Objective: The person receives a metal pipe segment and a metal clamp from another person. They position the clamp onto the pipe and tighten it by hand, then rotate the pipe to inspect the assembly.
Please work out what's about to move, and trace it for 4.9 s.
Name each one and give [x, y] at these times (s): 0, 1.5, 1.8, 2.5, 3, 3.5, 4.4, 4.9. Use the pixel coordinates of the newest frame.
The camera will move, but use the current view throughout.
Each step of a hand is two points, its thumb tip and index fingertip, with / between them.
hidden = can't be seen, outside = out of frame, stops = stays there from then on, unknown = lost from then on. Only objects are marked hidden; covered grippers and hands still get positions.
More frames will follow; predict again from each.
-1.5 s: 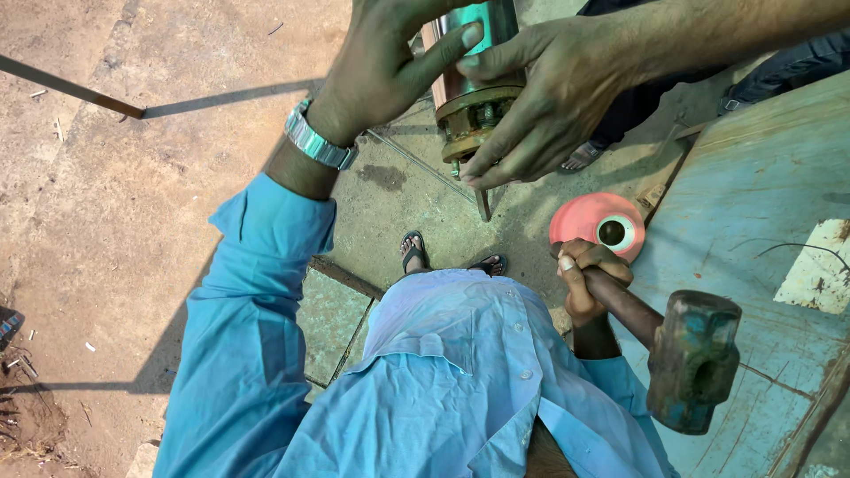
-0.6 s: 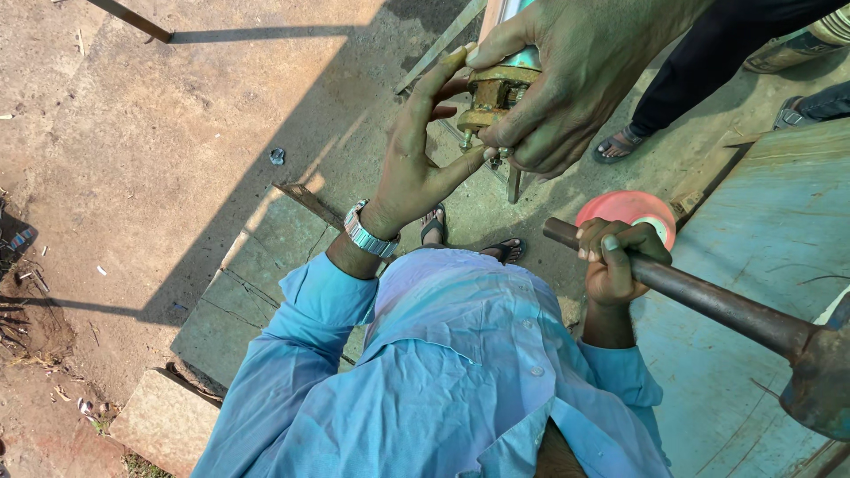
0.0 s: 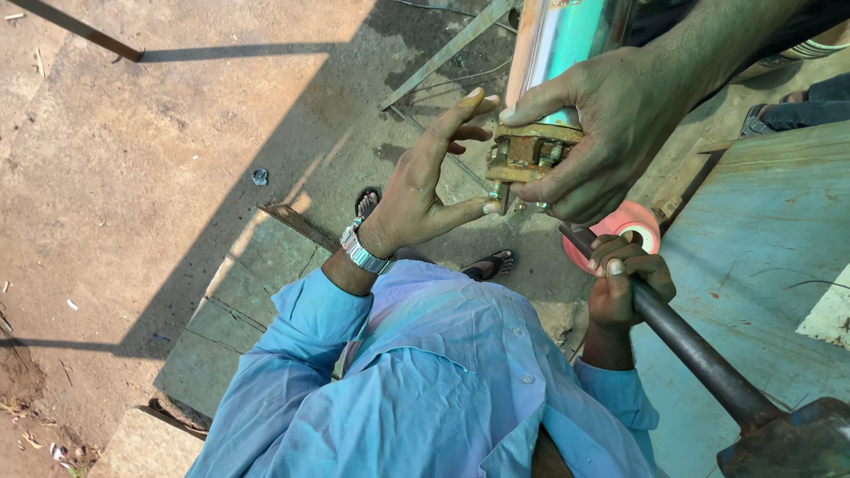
short sledgehammer with metal handle: [724, 382] [611, 439] [585, 447] [654, 477] [780, 431] hidden hidden hidden
steel cylindrical pump motor with rusty flange: [564, 46] [564, 46] [564, 46] [564, 46] [564, 46] [564, 46] [727, 50] [738, 29]
left hand: [500, 210]/[473, 95] [565, 163]/[567, 145] [643, 119]/[723, 31] [695, 47]/outside [696, 38]/outside [690, 7]/outside outside outside
right hand: [615, 263]/[624, 274] [630, 323]/[633, 326] [612, 323]/[614, 327] [596, 348]/[585, 363] [660, 414]/[701, 453] [493, 267]/[497, 266] [383, 237]/[386, 236] [433, 169]/[444, 167]

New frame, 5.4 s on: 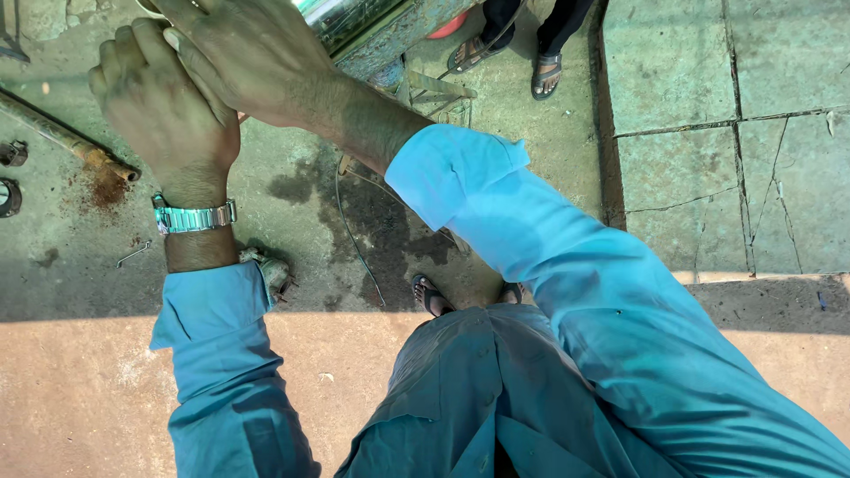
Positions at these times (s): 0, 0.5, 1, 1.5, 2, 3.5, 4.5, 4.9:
steel cylindrical pump motor with rusty flange: [329, 16] [343, 18] [340, 22] [337, 18] [337, 8] outside outside outside
left hand: [189, 52]/[163, 36] [189, 54]/[163, 41] [190, 47]/[163, 32] [182, 40]/[160, 25] [180, 30]/[158, 13] [193, 17]/[169, 10] [216, 50]/[162, 11] [251, 123]/[195, 43]
right hand: [164, 36]/outside [174, 47]/[184, 13] [184, 51]/[178, 19] [173, 42]/[174, 10] [180, 35]/outside [181, 18]/outside [196, 26]/outside [402, 180]/[392, 175]

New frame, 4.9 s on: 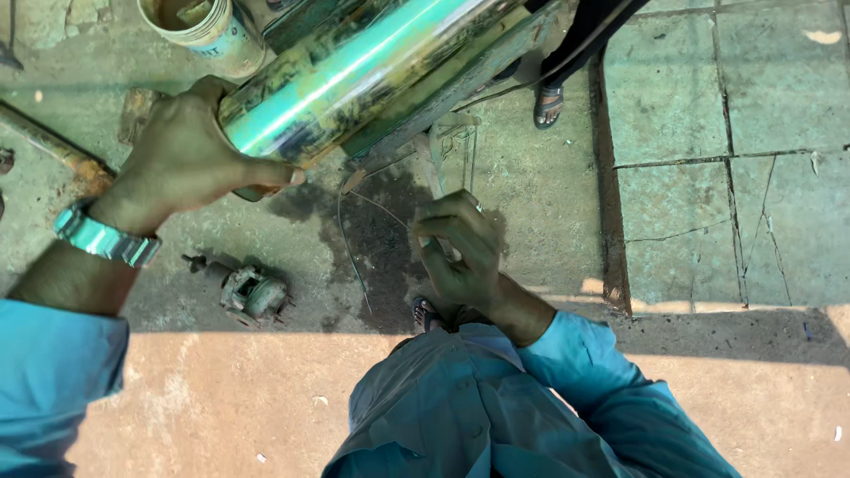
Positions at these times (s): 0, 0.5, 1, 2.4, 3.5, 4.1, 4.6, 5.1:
steel cylindrical pump motor with rusty flange: [385, 56] [484, 124] [396, 174] [393, 135] [465, 124] [445, 105] [438, 114] [444, 125]
left hand: [291, 181]/[243, 113] [373, 209]/[374, 170] [337, 196]/[386, 200] [316, 180]/[358, 191] [322, 174]/[364, 196] [338, 194]/[382, 209] [340, 217]/[383, 213] [346, 228]/[384, 214]
right hand: [429, 230]/[421, 226] [414, 280]/[406, 274] [313, 258]/[343, 213] [289, 220]/[291, 199] [291, 214]/[289, 198] [312, 230]/[327, 210] [325, 228]/[360, 226] [328, 233]/[357, 236]

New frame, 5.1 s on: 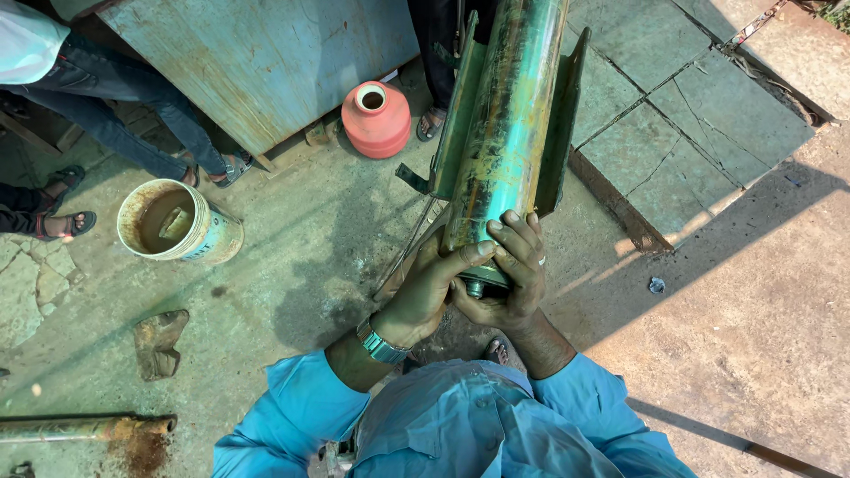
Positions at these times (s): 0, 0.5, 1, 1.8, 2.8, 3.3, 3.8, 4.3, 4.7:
steel cylindrical pump motor with rusty flange: [511, 106] [511, 128] [532, 126] [543, 125] [549, 118] [540, 119] stops
right hand: [450, 274]/[497, 246] [457, 278]/[508, 252] [467, 274]/[517, 253] [468, 275]/[516, 253] [465, 272]/[511, 247] [467, 274]/[514, 247] [463, 270]/[510, 246] stops

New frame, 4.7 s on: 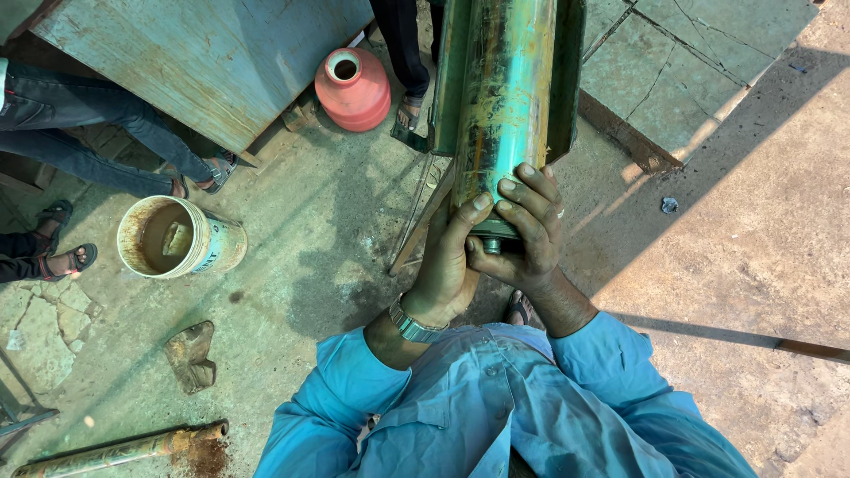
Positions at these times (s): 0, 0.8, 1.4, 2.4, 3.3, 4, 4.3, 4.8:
steel cylindrical pump motor with rusty flange: [507, 69] [508, 74] [504, 78] [506, 78] [489, 86] [493, 86] [511, 86] [505, 85]
left hand: [480, 200]/[491, 176] [477, 199]/[491, 177] [473, 196]/[489, 178] [474, 195]/[488, 175] [469, 183]/[503, 179] [443, 199]/[503, 190] [440, 202]/[483, 199] [451, 208]/[486, 194]
right hand: [463, 238]/[504, 203] [461, 238]/[502, 203] [459, 236]/[498, 204] [460, 233]/[498, 203] [459, 237]/[477, 196] [437, 256]/[421, 224] [452, 257]/[448, 220] [449, 250]/[469, 204]

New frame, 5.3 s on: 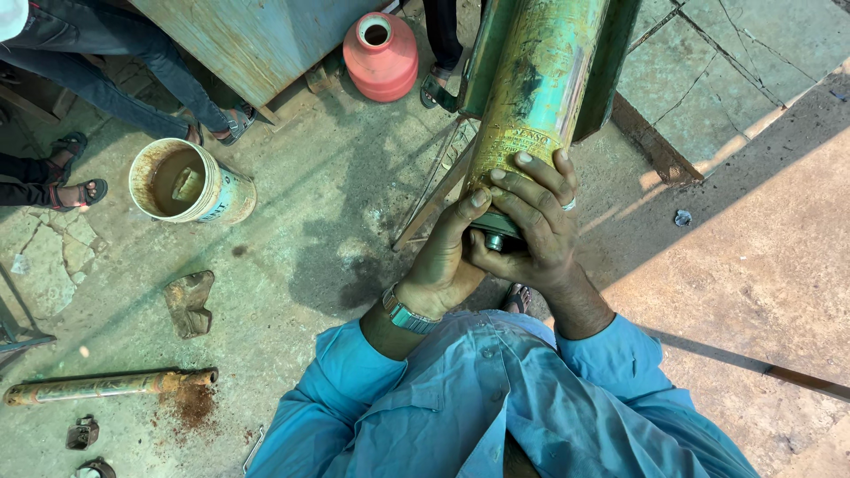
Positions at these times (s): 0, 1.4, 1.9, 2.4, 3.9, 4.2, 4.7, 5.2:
steel cylindrical pump motor with rusty flange: [547, 64] [549, 73] [546, 71] [548, 65] [543, 66] [530, 63] [556, 35] [603, 17]
left hand: [474, 188]/[511, 175] [471, 189]/[508, 177] [471, 191]/[508, 181] [470, 193]/[507, 181] [448, 193]/[516, 188] [437, 193]/[520, 184] [445, 175]/[492, 168] [471, 200]/[504, 180]
right hand: [469, 222]/[494, 187] [471, 218]/[496, 188] [470, 222]/[494, 192] [469, 220]/[494, 194] [484, 244]/[449, 184] [475, 243]/[422, 206] [447, 223]/[463, 185] [473, 222]/[489, 184]

